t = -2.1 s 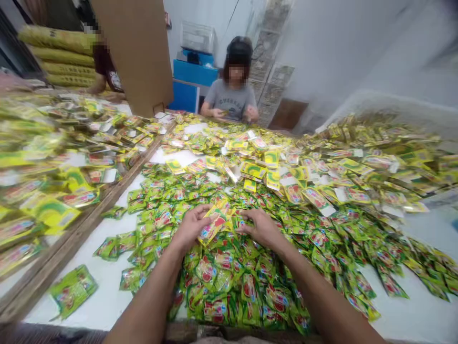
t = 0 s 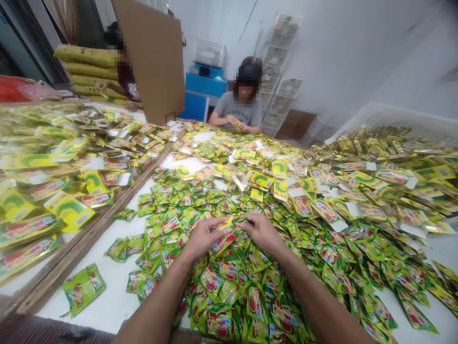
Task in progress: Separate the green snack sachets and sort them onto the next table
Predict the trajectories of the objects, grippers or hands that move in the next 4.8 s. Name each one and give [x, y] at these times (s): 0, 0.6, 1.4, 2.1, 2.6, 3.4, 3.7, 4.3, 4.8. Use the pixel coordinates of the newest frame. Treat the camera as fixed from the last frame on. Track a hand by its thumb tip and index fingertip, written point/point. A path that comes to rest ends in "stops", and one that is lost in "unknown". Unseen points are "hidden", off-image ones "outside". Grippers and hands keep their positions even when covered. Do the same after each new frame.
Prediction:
yellow snack box: [223, 239] [221, 238] [223, 241] [226, 238] [82, 156] hidden hidden hidden hidden
yellow snack box: hidden hidden hidden hidden hidden [205, 218] [203, 236] [209, 238] [195, 238]
left hand: [233, 231]/[234, 219] [230, 226]/[230, 215] [231, 229]/[232, 219] [236, 235]/[236, 233] [119, 156]/[75, 151] [205, 222]/[202, 214] [209, 241]/[201, 231] [223, 232]/[217, 224] [246, 238]/[238, 247]
right hand: [238, 223]/[243, 230] [235, 220]/[241, 221] [235, 225]/[240, 224] [229, 226]/[230, 210] [239, 189]/[246, 177] [255, 198]/[253, 201] [268, 209]/[268, 202] [254, 223]/[254, 218] [245, 247]/[242, 242]

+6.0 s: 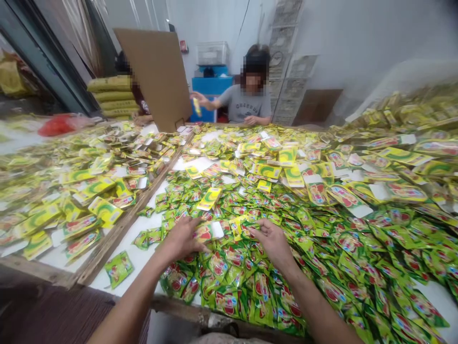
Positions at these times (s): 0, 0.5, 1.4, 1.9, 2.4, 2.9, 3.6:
yellow snack box: [205, 232] [215, 234] [228, 230] [226, 233] [227, 236] [228, 238] [224, 235]
yellow snack sachet: [238, 226] [236, 224] [242, 214] hidden hidden hidden hidden
left hand: [207, 247]/[202, 220] [220, 231]/[215, 228] [233, 222]/[231, 221] [231, 223]/[234, 212] [233, 227]/[235, 215] stops
right hand: [249, 227]/[254, 228] [244, 226]/[249, 226] [251, 218]/[257, 220] [244, 212]/[250, 212] [245, 216]/[247, 217] [239, 213]/[245, 211] [239, 217]/[239, 210]

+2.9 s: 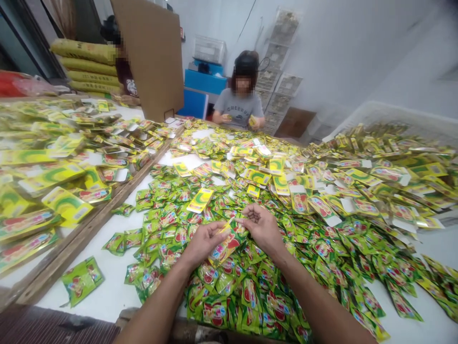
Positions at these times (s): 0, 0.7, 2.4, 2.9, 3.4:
yellow snack box: hidden hidden [236, 200] [219, 221] [224, 221]
right hand: [236, 219]/[241, 217] [236, 224]/[234, 215] [232, 217]/[237, 193] [267, 200]/[266, 202] [259, 187]/[264, 187]

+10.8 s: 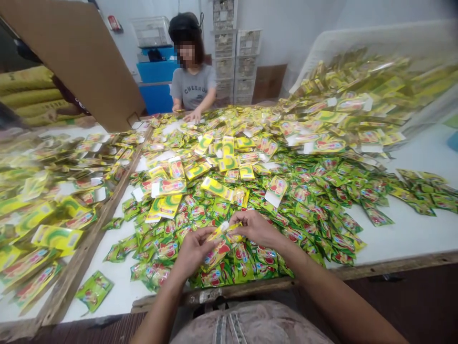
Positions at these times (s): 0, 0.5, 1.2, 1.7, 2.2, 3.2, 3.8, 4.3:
yellow snack box: [217, 246] [210, 242] [204, 241] [185, 247] [197, 240] [202, 248] [199, 253] [201, 255]
green snack sachet: hidden hidden hidden [217, 228] [216, 214] [215, 225] hidden hidden
left hand: [223, 241]/[222, 232] [212, 232]/[208, 229] [204, 231]/[200, 227] [186, 235]/[181, 232] [197, 234]/[195, 228] [206, 233]/[208, 228] [203, 237]/[207, 231] [207, 235]/[211, 231]
right hand: [228, 232]/[230, 232] [236, 215]/[240, 209] [239, 228]/[230, 217] [215, 230]/[222, 226] [219, 212]/[224, 205] [217, 219]/[216, 213] [221, 224]/[210, 222] [214, 229]/[211, 219]

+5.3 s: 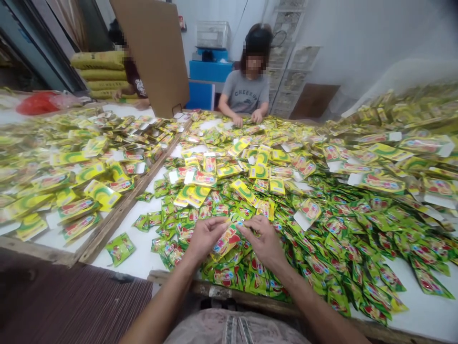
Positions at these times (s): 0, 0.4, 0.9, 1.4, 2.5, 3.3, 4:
yellow snack box: [225, 241] [229, 230] [226, 238] hidden hidden hidden hidden
yellow snack box: [243, 190] [243, 190] [243, 190] [243, 190] [243, 190] [253, 201] [245, 227]
yellow snack sachet: [265, 208] [265, 208] [265, 208] [263, 208] [256, 217] [293, 215] [260, 210]
left hand: [230, 224]/[231, 221] [235, 239]/[234, 224] [235, 243]/[235, 230] [127, 158]/[82, 143] [253, 220]/[246, 216] [256, 199]/[249, 199] [248, 215]/[249, 218]
right hand: [238, 228]/[237, 232] [236, 228]/[238, 229] [225, 233]/[227, 239] [265, 212]/[267, 195] [254, 217]/[252, 212] [285, 210]/[280, 208] [253, 211]/[255, 211]

